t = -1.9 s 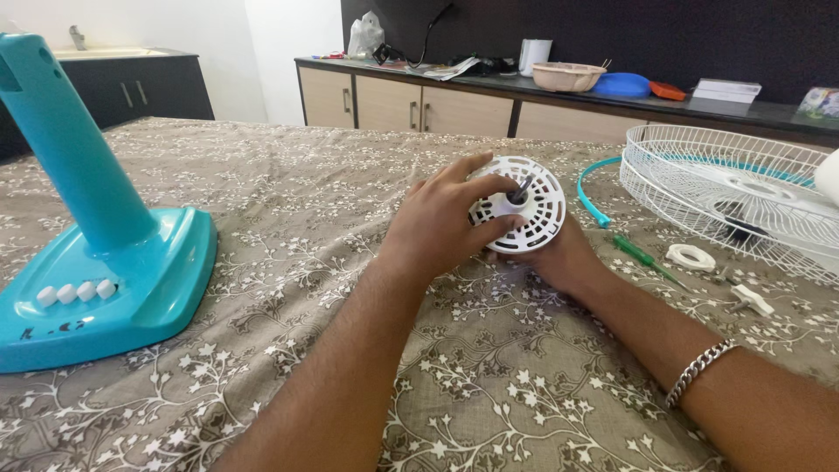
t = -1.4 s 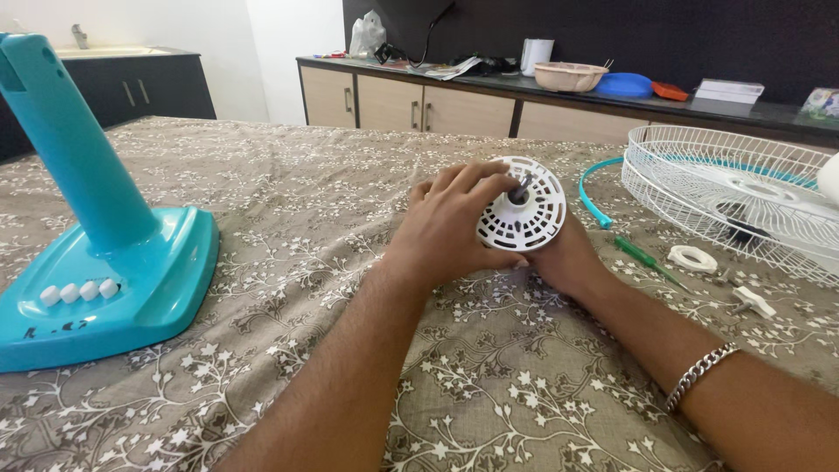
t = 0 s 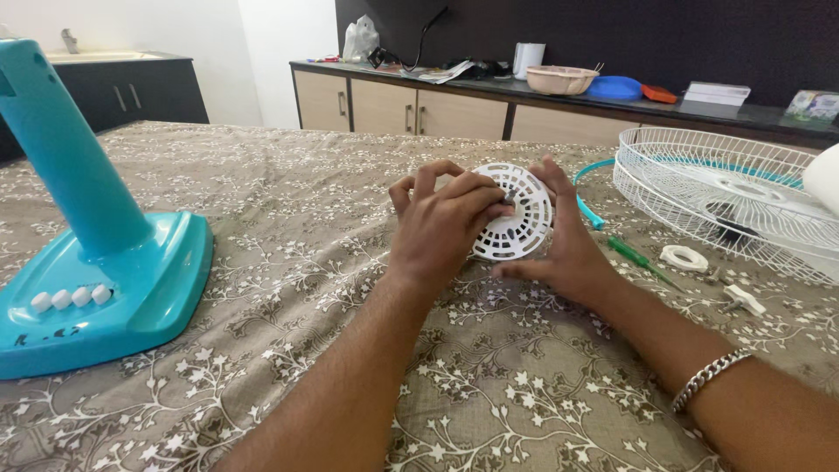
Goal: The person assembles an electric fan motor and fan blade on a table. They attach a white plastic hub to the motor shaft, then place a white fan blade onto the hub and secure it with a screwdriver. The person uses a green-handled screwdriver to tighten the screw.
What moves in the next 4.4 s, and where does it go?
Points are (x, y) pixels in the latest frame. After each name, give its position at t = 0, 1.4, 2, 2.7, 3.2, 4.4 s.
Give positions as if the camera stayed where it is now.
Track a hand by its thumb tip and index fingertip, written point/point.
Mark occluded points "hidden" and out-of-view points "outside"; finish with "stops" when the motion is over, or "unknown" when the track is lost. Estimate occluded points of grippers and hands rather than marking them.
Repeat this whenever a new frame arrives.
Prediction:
right hand: (498, 280)/(548, 161) (493, 273)/(530, 183) (493, 274)/(528, 184) (579, 186)/(578, 185) (596, 263)/(601, 258) (592, 266)/(601, 270)

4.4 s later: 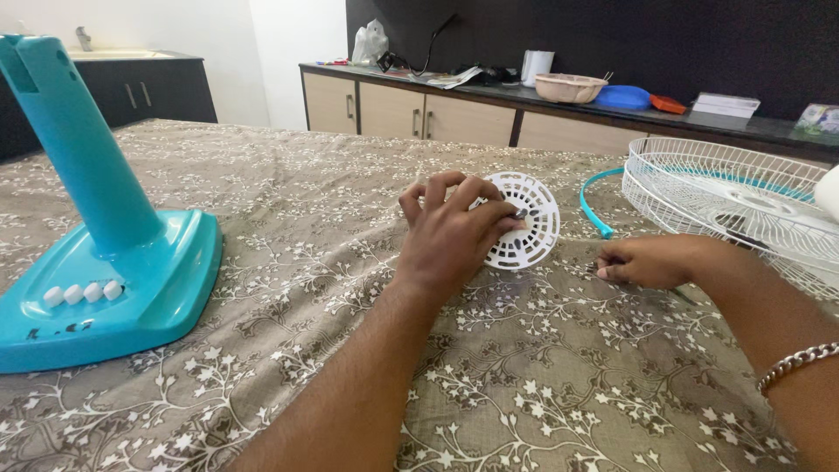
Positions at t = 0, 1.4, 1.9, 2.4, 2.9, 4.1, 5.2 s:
small metal screw: (596, 267) (541, 224) (543, 223) (551, 223) (548, 220) (538, 210) (535, 212)
right hand: (599, 275)/(608, 279) (547, 226)/(552, 242) (549, 227)/(549, 241) (555, 222)/(555, 244) (556, 219)/(555, 242) (546, 208)/(540, 212) (543, 213)/(542, 210)

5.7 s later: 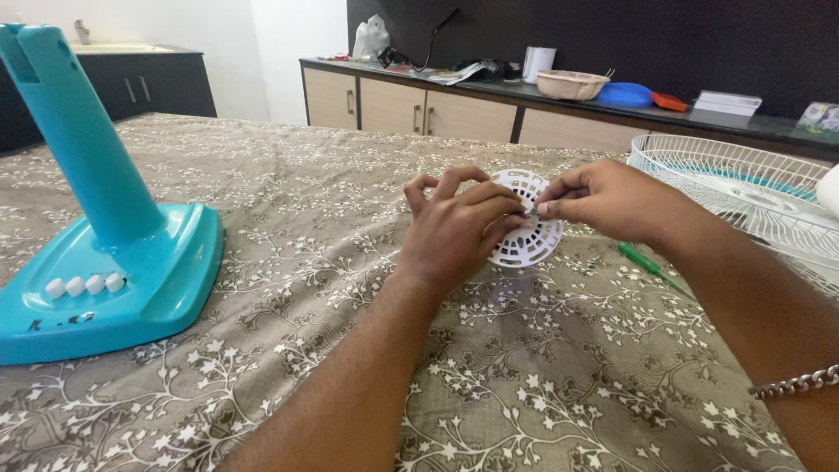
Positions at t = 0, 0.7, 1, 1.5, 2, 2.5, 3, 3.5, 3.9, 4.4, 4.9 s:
right hand: (543, 213)/(540, 209) (541, 214)/(544, 211) (539, 213)/(545, 208) (550, 213)/(548, 206) (538, 210)/(549, 208) (540, 214)/(550, 211) (541, 215)/(551, 211) stops

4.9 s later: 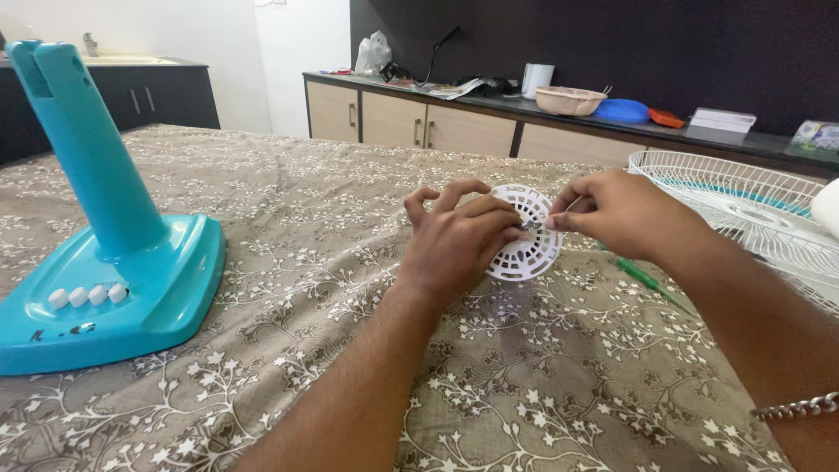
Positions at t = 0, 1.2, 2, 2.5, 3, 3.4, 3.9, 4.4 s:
green-handled screwdriver: (653, 285) (653, 285) (621, 181) (592, 202) (589, 202) (586, 197) (556, 202) (559, 208)
right hand: (546, 225)/(557, 221) (622, 225)/(637, 219) (621, 178)/(624, 169) (587, 204)/(609, 190) (579, 202)/(605, 187) (574, 198)/(596, 184) (553, 199)/(563, 158) (564, 213)/(558, 186)

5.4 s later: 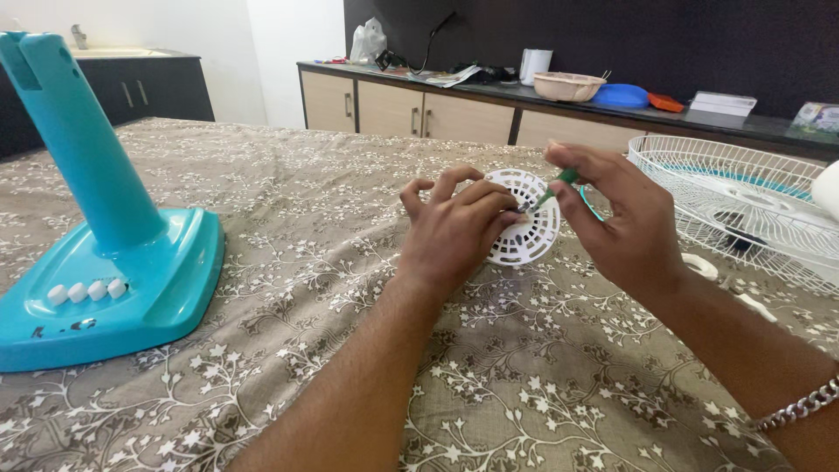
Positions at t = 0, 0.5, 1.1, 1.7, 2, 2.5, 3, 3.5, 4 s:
green-handled screwdriver: (551, 191) (549, 191) (552, 189) (551, 185) (553, 184) (612, 169) (571, 217) (560, 247) (557, 247)
right hand: (552, 191)/(553, 154) (548, 191)/(549, 159) (548, 193)/(548, 159) (558, 191)/(556, 159) (558, 190)/(566, 157) (602, 150)/(606, 140) (550, 216)/(548, 233) (513, 275)/(562, 186) (505, 269)/(556, 191)

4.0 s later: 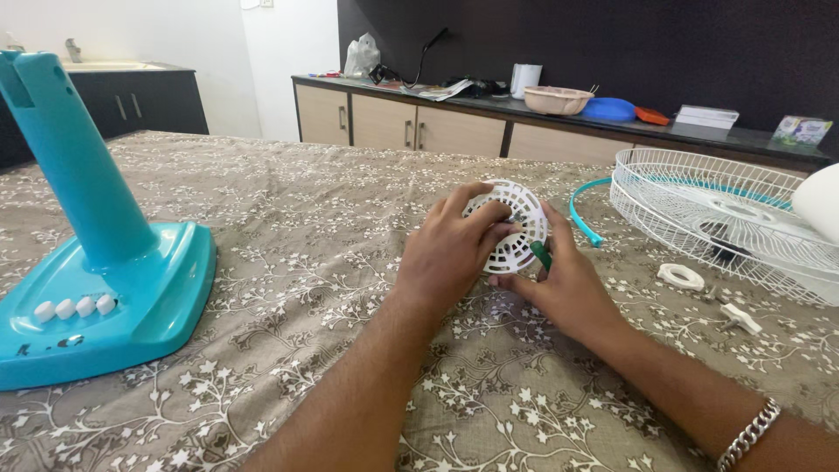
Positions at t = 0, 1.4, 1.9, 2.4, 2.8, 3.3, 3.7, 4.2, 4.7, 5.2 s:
green-handled screwdriver: (545, 260) (597, 222) (624, 263) (626, 267) (627, 271) stops
left hand: (513, 228)/(506, 213) (506, 216)/(495, 202) (507, 221)/(498, 211) (511, 230)/(501, 218) (512, 231)/(503, 218) (516, 232)/(492, 198) (512, 233)/(483, 194) (510, 228)/(476, 187) (506, 229)/(478, 189) (512, 230)/(483, 189)
right hand: (495, 281)/(544, 204) (587, 221)/(596, 184) (602, 265)/(596, 251) (586, 276)/(574, 269) (578, 233)/(571, 219) (505, 284)/(548, 200) stops

